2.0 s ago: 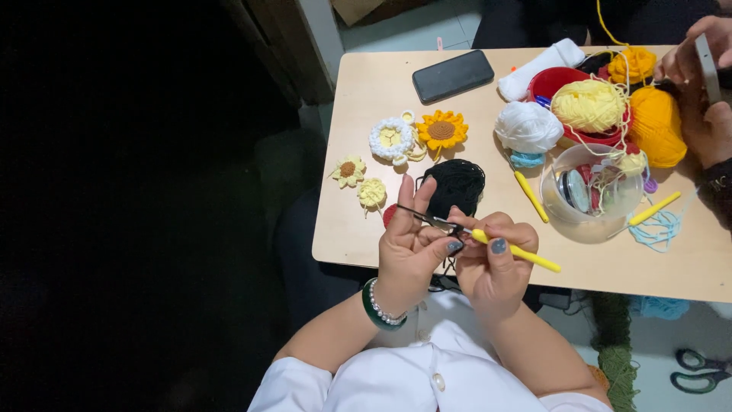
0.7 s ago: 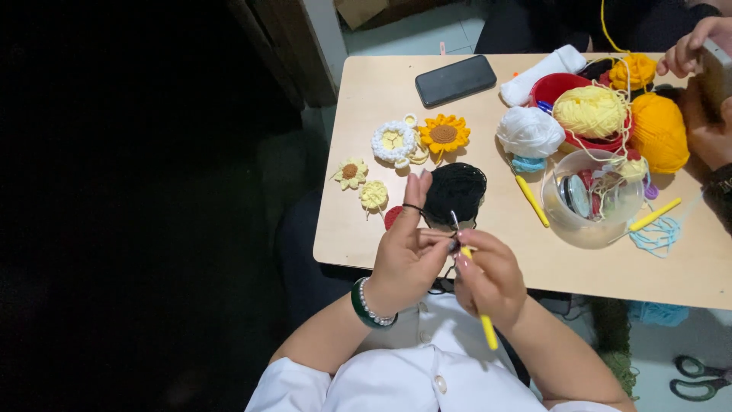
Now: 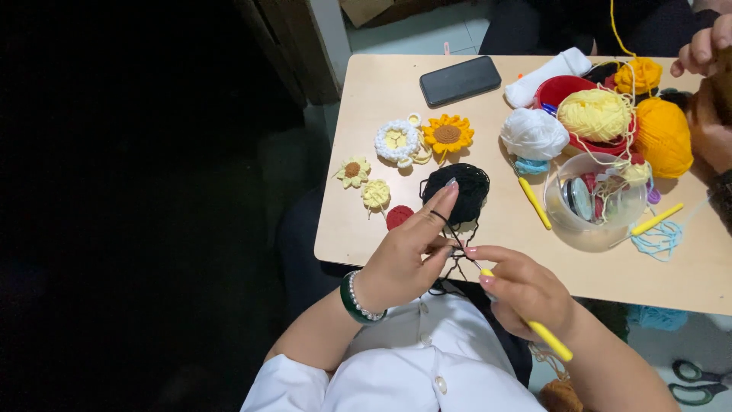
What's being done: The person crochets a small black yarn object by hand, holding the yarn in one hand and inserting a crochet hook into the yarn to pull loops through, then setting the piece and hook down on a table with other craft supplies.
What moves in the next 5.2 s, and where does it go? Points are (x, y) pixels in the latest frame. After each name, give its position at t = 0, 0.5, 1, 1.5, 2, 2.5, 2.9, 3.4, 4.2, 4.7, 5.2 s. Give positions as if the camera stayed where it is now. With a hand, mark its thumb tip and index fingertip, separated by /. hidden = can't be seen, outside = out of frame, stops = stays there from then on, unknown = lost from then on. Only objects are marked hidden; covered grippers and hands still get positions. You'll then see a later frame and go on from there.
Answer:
yellow-handled crochet hook: (515, 306) (519, 251) (514, 224) (523, 217) (509, 222) (501, 225) (502, 228) (514, 259) (522, 251) (545, 237) (531, 266)
small black crochet piece: (456, 255) (467, 258) (469, 224) (472, 218) (464, 226) (456, 231) (457, 234) (470, 231) (481, 234) (484, 256) (474, 253)
left hand: (445, 251)/(459, 191) (454, 241)/(455, 193) (453, 233)/(422, 185) (465, 261)/(464, 182) (457, 234)/(451, 176) (462, 249)/(462, 190) (465, 248)/(459, 179) (474, 245)/(424, 185) (472, 250)/(431, 184) (470, 270)/(463, 191) (472, 270)/(477, 202)
right hand: (490, 287)/(480, 281) (520, 246)/(510, 245) (519, 215)/(508, 211) (521, 207)/(509, 203) (509, 214)/(499, 208) (495, 218)/(490, 210) (497, 219)/(494, 212) (507, 244)/(502, 239) (519, 242)/(520, 238) (530, 237)/(523, 237) (508, 265)/(494, 255)

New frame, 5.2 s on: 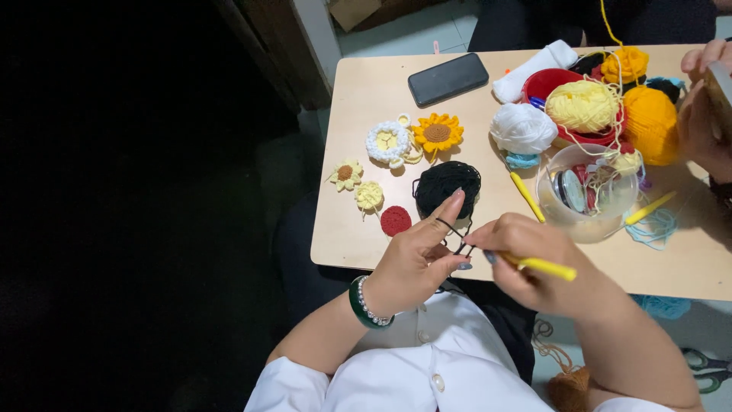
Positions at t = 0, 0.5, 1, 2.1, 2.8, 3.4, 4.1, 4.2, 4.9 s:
yellow-handled crochet hook: (520, 260) (479, 283) (485, 281) (536, 248) (495, 225) (483, 225) (491, 212) (488, 213) (478, 218)
small black crochet piece: (464, 250) (461, 259) (468, 254) (464, 259) (456, 231) (453, 231) (452, 221) (450, 220) (438, 219)
left hand: (463, 267)/(465, 199) (457, 269)/(456, 196) (461, 263)/(460, 189) (464, 246)/(477, 197) (462, 261)/(461, 202) (457, 241)/(441, 187) (448, 231)/(413, 174) (448, 230)/(411, 172) (436, 218)/(388, 158)
right hand: (499, 260)/(484, 251) (457, 265)/(455, 277) (470, 261)/(463, 273) (524, 251)/(502, 251) (490, 217)/(486, 213) (482, 213)/(477, 210) (483, 205)/(473, 203) (482, 205)/(472, 203) (476, 209)/(462, 205)

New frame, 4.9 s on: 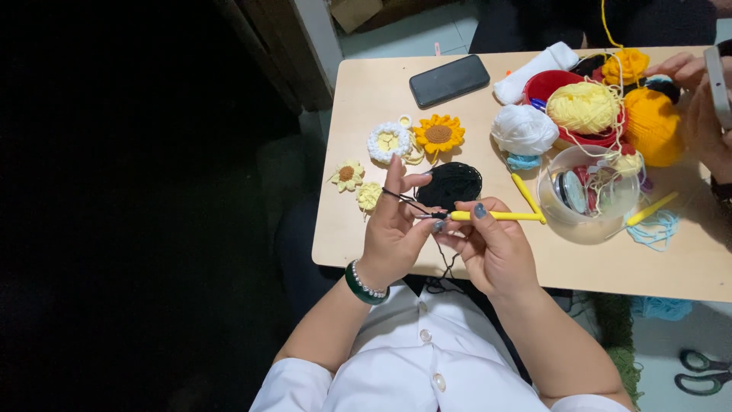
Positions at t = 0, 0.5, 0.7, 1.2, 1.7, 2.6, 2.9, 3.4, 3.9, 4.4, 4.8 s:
yellow-handled crochet hook: (480, 216) (480, 224) (474, 229) (492, 227) (503, 218) (493, 230) (493, 231) (492, 230) (496, 231) (492, 231) (495, 224)
small black crochet piece: (440, 217) (441, 226) (441, 228) (449, 226) (452, 229) (446, 240) (446, 236) (446, 232) (449, 230) (447, 229) (447, 224)
left hand: (438, 217)/(390, 156) (440, 230)/(380, 167) (439, 233)/(375, 169) (447, 237)/(414, 169) (453, 293)/(467, 216) (419, 226)/(448, 202) (445, 244)/(451, 198) (438, 238)/(445, 196) (432, 248)/(445, 186) (441, 237)/(431, 172) (435, 232)/(414, 171)
right hand: (478, 207)/(464, 203) (481, 213)/(471, 209) (474, 221)/(464, 217) (478, 219)/(475, 219) (486, 214)/(482, 209) (469, 228)/(465, 221) (471, 230)/(468, 221) (475, 225)/(472, 222) (481, 223)/(478, 221) (476, 222)/(474, 220) (483, 217)/(484, 212)

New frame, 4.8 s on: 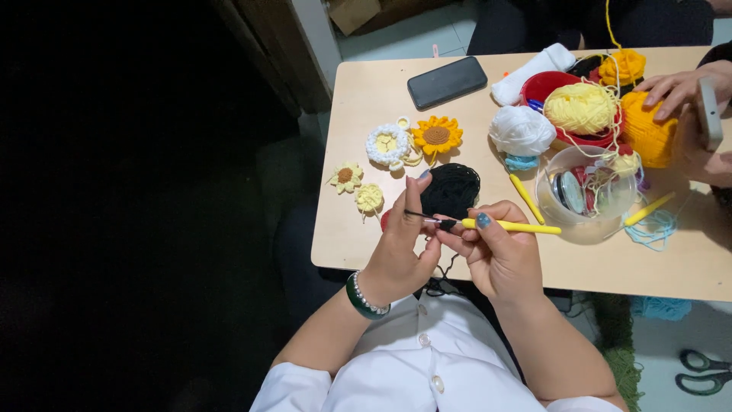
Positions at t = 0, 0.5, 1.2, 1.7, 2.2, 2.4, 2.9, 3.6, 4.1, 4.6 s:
yellow-handled crochet hook: (493, 225) (488, 238) (485, 231) (480, 229) (464, 233) (472, 235) (515, 261) (534, 280) (529, 279) (529, 285)
small black crochet piece: (446, 225) (442, 229) (441, 222) (441, 225) (436, 223) (440, 231) (443, 245) (444, 265) (441, 269) (440, 276)
left hand: (434, 233)/(412, 173) (442, 232)/(417, 172) (442, 226)/(420, 167) (439, 228)/(417, 176) (431, 230)/(386, 185) (436, 242)/(392, 182) (443, 262)/(415, 187) (433, 274)/(443, 207) (426, 275)/(449, 217) (426, 285)/(458, 230)
right hand: (481, 218)/(482, 214) (466, 229)/(466, 224) (464, 222)/(463, 216) (477, 216)/(473, 217) (468, 227)/(461, 220) (484, 233)/(475, 224) (490, 261)/(487, 253) (506, 291)/(494, 278) (501, 289)/(492, 281) (500, 293)/(490, 285)

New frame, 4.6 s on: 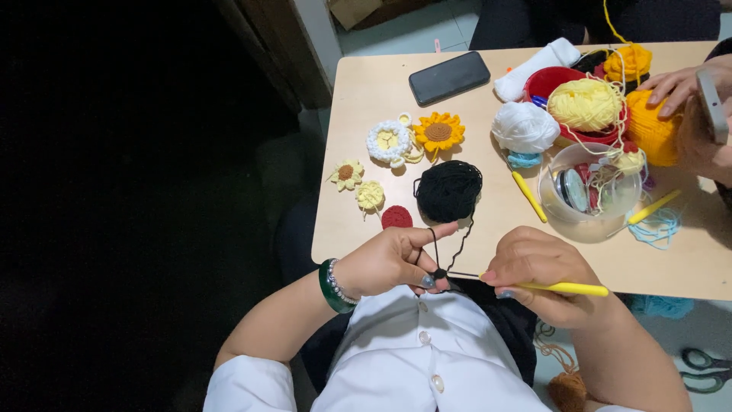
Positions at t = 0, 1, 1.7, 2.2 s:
yellow-handled crochet hook: (528, 284) (511, 249) (491, 240) (527, 267)
small black crochet piece: (439, 274) (451, 250) (446, 234) (439, 248)
left hand: (425, 282)/(458, 227) (449, 258)/(446, 193) (434, 235)/(407, 185) (434, 261)/(438, 196)
right hand: (500, 291)/(490, 284) (501, 236)/(494, 246) (503, 238)/(490, 231) (505, 269)/(502, 256)

